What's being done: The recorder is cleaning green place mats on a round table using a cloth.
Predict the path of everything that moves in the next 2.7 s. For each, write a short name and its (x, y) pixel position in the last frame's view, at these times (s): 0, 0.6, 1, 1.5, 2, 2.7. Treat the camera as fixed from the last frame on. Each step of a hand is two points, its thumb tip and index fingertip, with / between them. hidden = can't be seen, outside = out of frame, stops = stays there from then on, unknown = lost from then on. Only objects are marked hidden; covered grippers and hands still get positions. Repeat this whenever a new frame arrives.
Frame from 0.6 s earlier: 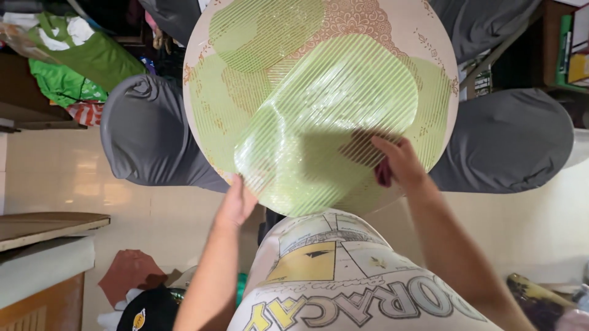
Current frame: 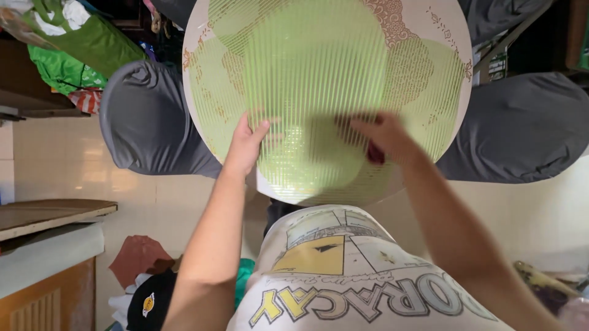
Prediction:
large green ribbed place mat: (316, 92) (331, 83) stops
green ribbed oval place mat: (315, 161) (286, 160) (308, 155) (306, 168) stops
magenta cloth: (374, 150) (313, 170) (285, 177) (288, 185) (274, 154) (287, 149)
left hand: (266, 124)/(262, 109) (245, 174)/(245, 162) (260, 180)/(260, 171) (260, 192)/(265, 197) stops
right hand: (355, 124)/(353, 121) (322, 197)/(310, 182) (291, 192)/(280, 179) (290, 193)/(284, 186) (281, 157)/(274, 157) (285, 153)/(285, 150)

